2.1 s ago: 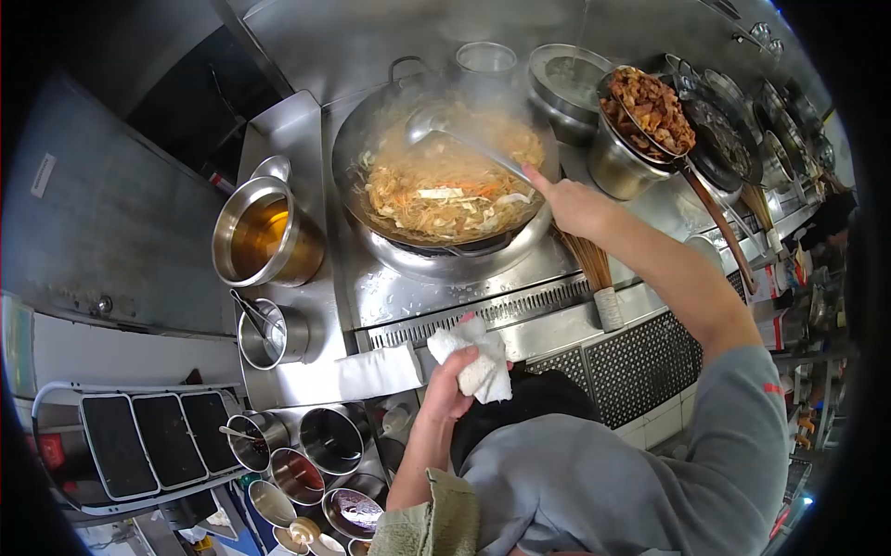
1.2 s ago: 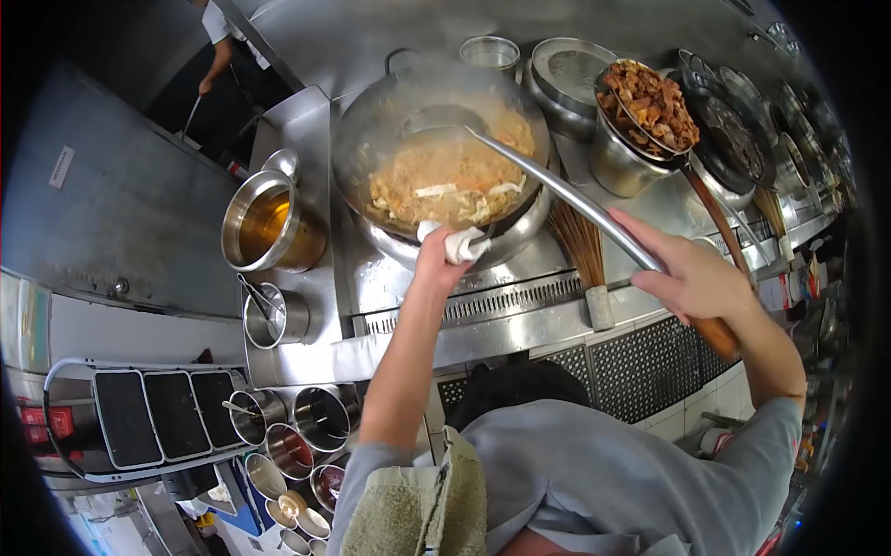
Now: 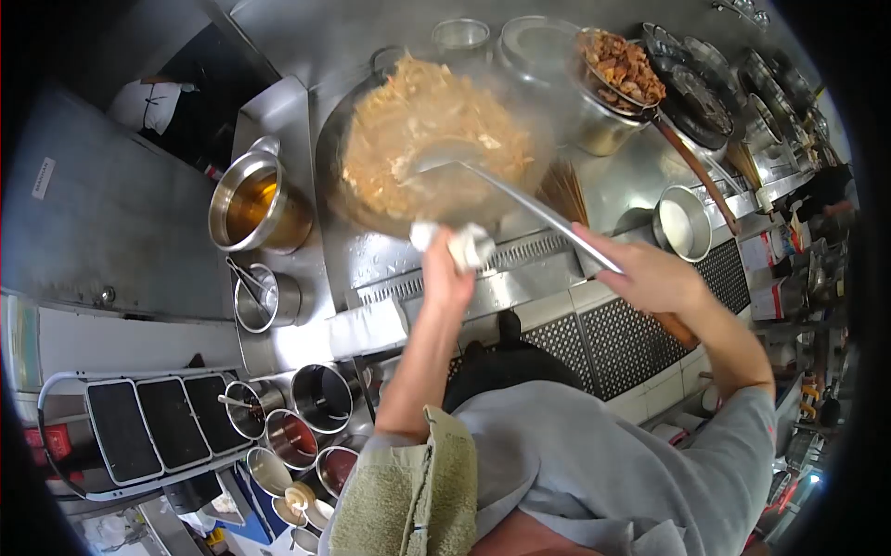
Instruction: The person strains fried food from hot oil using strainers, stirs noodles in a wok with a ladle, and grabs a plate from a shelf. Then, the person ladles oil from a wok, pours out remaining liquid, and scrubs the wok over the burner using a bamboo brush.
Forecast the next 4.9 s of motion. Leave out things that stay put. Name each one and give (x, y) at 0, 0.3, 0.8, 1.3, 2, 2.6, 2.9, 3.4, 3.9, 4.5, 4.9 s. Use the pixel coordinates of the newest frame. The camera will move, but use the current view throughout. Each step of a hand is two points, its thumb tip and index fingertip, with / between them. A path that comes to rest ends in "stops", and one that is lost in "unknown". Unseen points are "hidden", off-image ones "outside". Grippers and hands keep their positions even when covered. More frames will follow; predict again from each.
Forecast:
black wok with noodles: (432, 153) (430, 139) (426, 134) (424, 125) stops
long steel ladle with wooden grip: (532, 206) (536, 191) (503, 203) (513, 145) (440, 128) (459, 134) (521, 126) (594, 149) (585, 140) (578, 142) (575, 155)
white cloth: (462, 245) (457, 227) (440, 207) (429, 318) (424, 307) (425, 306) (426, 308) (426, 306) (427, 305) (420, 312) (420, 312)
left hand: (451, 229)/(459, 228) (447, 213)/(458, 211) (430, 187)/(441, 184) (448, 307)/(435, 296) (433, 307)/(393, 288) (433, 311)/(394, 290) (435, 314)/(395, 291) (443, 314)/(396, 289) (453, 307)/(403, 282) (478, 284)/(464, 260) (508, 263)/(507, 252)
right hand: (608, 282)/(582, 226) (599, 256)/(569, 208) (545, 295)/(548, 256) (532, 208)/(539, 175) (508, 162)/(481, 130) (545, 165)/(508, 134) (641, 143)/(596, 128) (703, 211)/(659, 156) (700, 213)/(663, 156) (657, 194)/(623, 151) (662, 208)/(626, 167)

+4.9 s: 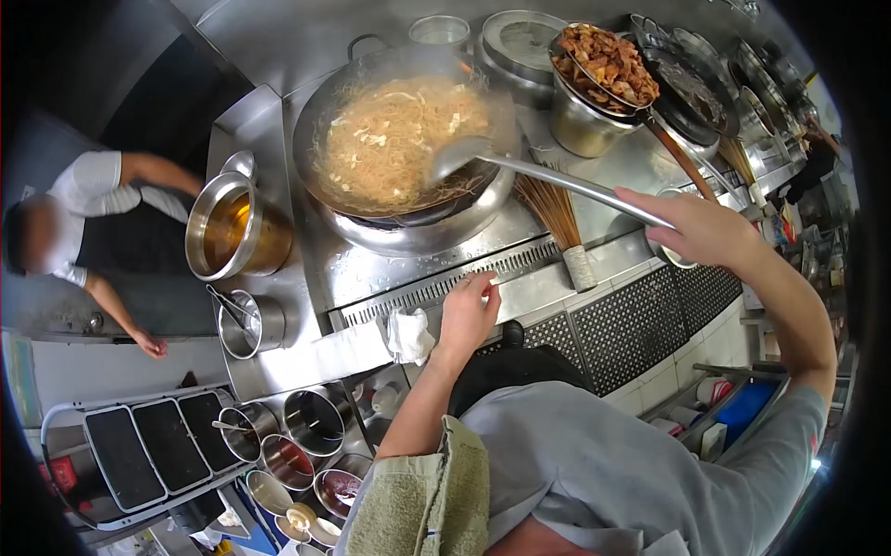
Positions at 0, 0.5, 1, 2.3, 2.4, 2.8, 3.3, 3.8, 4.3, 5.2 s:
long steel ladle with wooden grip: (568, 181) (567, 190) (553, 197) (516, 230) (517, 225) (522, 129) (509, 135) stops
bamboo wok brush: (560, 227) (560, 227) (560, 227) (560, 227) (560, 227) (523, 227) (575, 217) hidden hidden hidden
left hand: (494, 288)/(493, 276) (506, 296)/(504, 284) (471, 339)/(467, 324) (567, 302)/(558, 299) (559, 306)/(552, 296) (501, 269)/(484, 251) (594, 268)/(572, 232) (656, 354)/(667, 316) outside/(656, 554) outside
right hand: (661, 234)/(624, 190) (663, 252)/(630, 202) (622, 267)/(600, 223) (569, 336)/(566, 312) (570, 332)/(568, 316) (574, 240)/(569, 210) (621, 222)/(620, 205) outside unknown

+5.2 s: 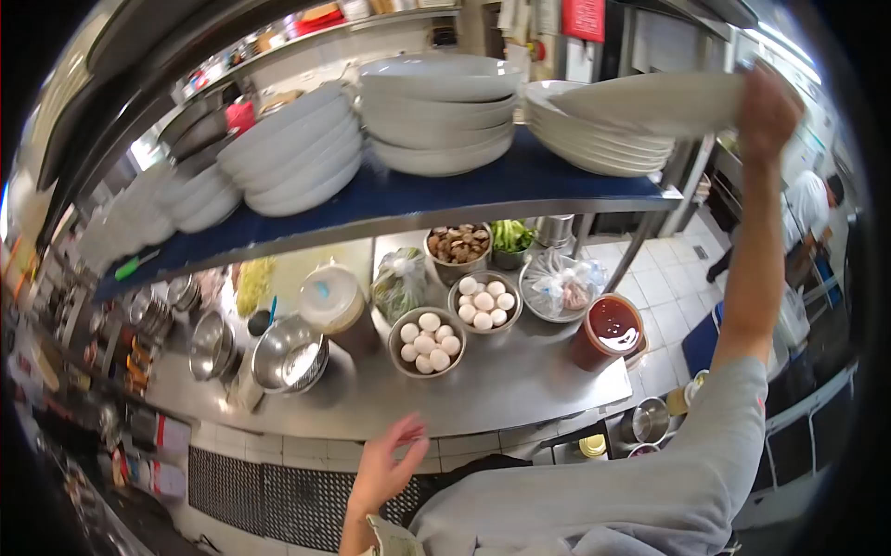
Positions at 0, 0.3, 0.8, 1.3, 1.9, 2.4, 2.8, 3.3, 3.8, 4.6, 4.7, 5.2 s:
white plate: (651, 103) (588, 338) (238, 451) (163, 385) (173, 373) stops
left hand: (425, 443)/(417, 419) (395, 422)/(457, 384) (244, 500)/(240, 478) (170, 402)/(167, 396) outside unknown
right hand: (729, 67)/(727, 59) (625, 342)/(647, 316) (234, 450)/(224, 435) (284, 467)/(286, 462) (298, 487)/(299, 486) unknown

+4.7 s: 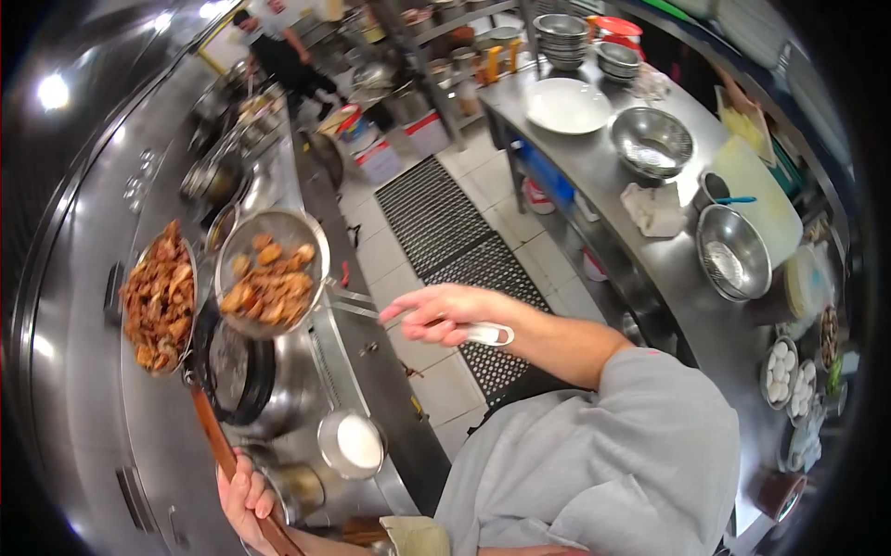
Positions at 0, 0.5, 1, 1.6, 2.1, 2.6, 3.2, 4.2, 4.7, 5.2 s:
wooden-handled mesh strainer: (160, 302) (475, 72) (547, 70) (546, 71) (547, 70) (542, 66) (538, 67) (539, 56) (545, 59) (546, 60)
wire-handled mesh strainer: (271, 274) (590, 56) (589, 48) (580, 48) (588, 52) (583, 53) (577, 58) (589, 39) (593, 53) (608, 49)
fried meat pieces: (159, 299) (494, 48) (554, 48) (556, 53) (562, 60) (571, 62) (599, 66) stops
left hand: (225, 476)/(226, 450) (480, 175)/(476, 167) (523, 147)/(517, 140) (519, 142)/(516, 142) (519, 152)/(515, 149) (536, 150)/(531, 147) (582, 151)/(574, 144) (576, 157)/(570, 147) (579, 158)/(571, 147) (573, 162)/(559, 147)
right hand: (410, 325)/(386, 321) (638, 152)/(630, 141) (614, 138)/(613, 129) (616, 145)/(618, 133) (631, 154)/(632, 140) (629, 158)/(626, 142) (648, 162)/(639, 133) (657, 129)/(646, 108) (661, 144)/(647, 121) (684, 140)/(670, 117)

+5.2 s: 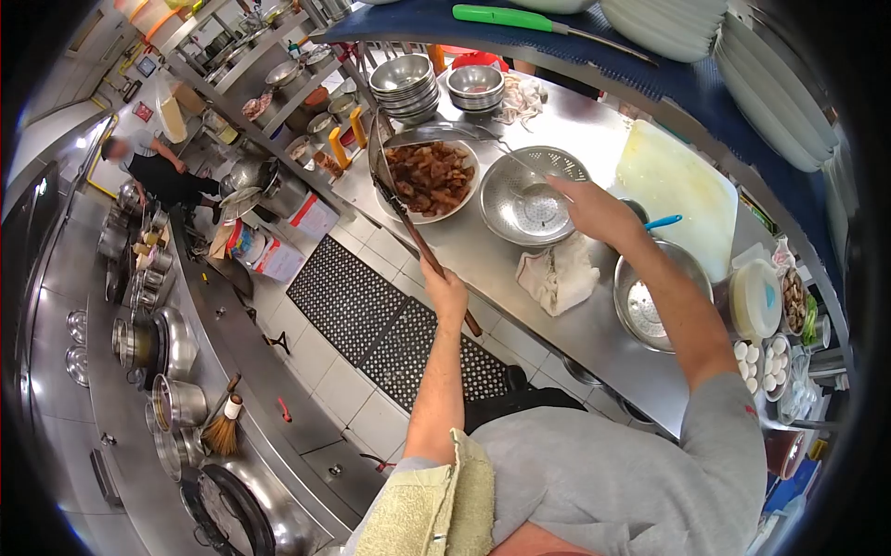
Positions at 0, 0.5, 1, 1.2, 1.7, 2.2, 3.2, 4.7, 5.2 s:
wooden-handled mesh strainer: (379, 150) (375, 153) (372, 149) (359, 159) (362, 152) (355, 159) (334, 161) outside outside
wire-handled mesh strainer: (439, 133) (432, 149) (435, 152) (430, 150) (431, 137) (414, 142) (402, 156) outside outside
left hand: (445, 269)/(425, 255) (453, 263)/(430, 249) (438, 270)/(421, 256) (437, 258)/(421, 246) (458, 245)/(441, 236) (447, 251)/(429, 240) (410, 261)/(395, 250) outside outside
right hand: (575, 204)/(550, 176) (569, 206)/(538, 178) (569, 196)/(539, 175) (564, 201)/(534, 175) (562, 204)/(534, 174) (545, 195)/(515, 167) (538, 176)/(508, 154) outside outside

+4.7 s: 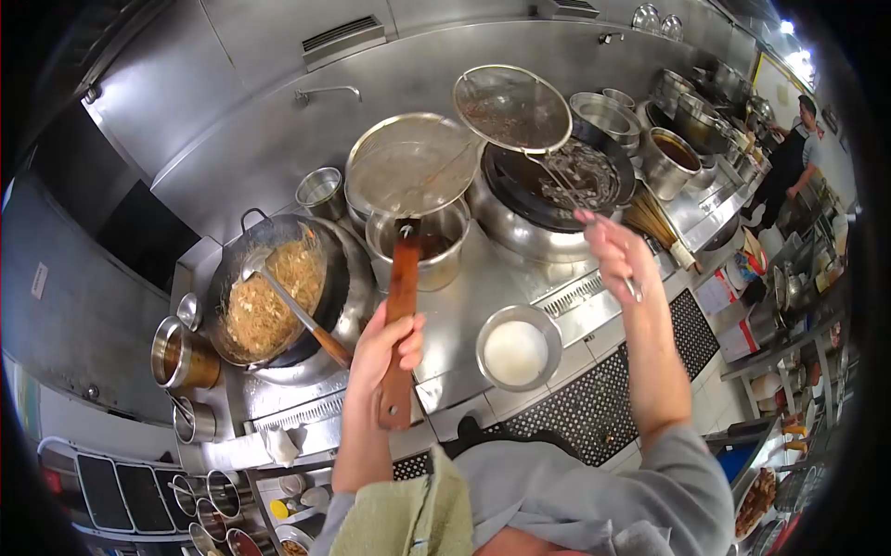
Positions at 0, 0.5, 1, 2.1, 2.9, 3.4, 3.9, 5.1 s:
wooden-handled mesh strainer: (412, 165) (370, 197) (299, 242) (164, 371) (204, 239) (156, 203) (348, 218) (467, 243)
wire-handled mesh strainer: (512, 108) (444, 82) (443, 55) (225, 232) (243, 156) (397, 191) (431, 227) (431, 227)
left hand: (408, 321)/(409, 297) (423, 355)/(404, 330) (374, 440)/(360, 402) (184, 481)/(190, 472) (190, 280)/(191, 280) (148, 288)/(150, 285) (368, 296)/(369, 304) (460, 302)/(427, 260)
right hand: (602, 228)/(585, 213) (521, 100)/(512, 104) (559, 96)/(537, 93) (225, 225)/(229, 225) (277, 187)/(270, 174) (441, 342)/(442, 323) (453, 412)/(461, 400) (556, 552)/(562, 550)

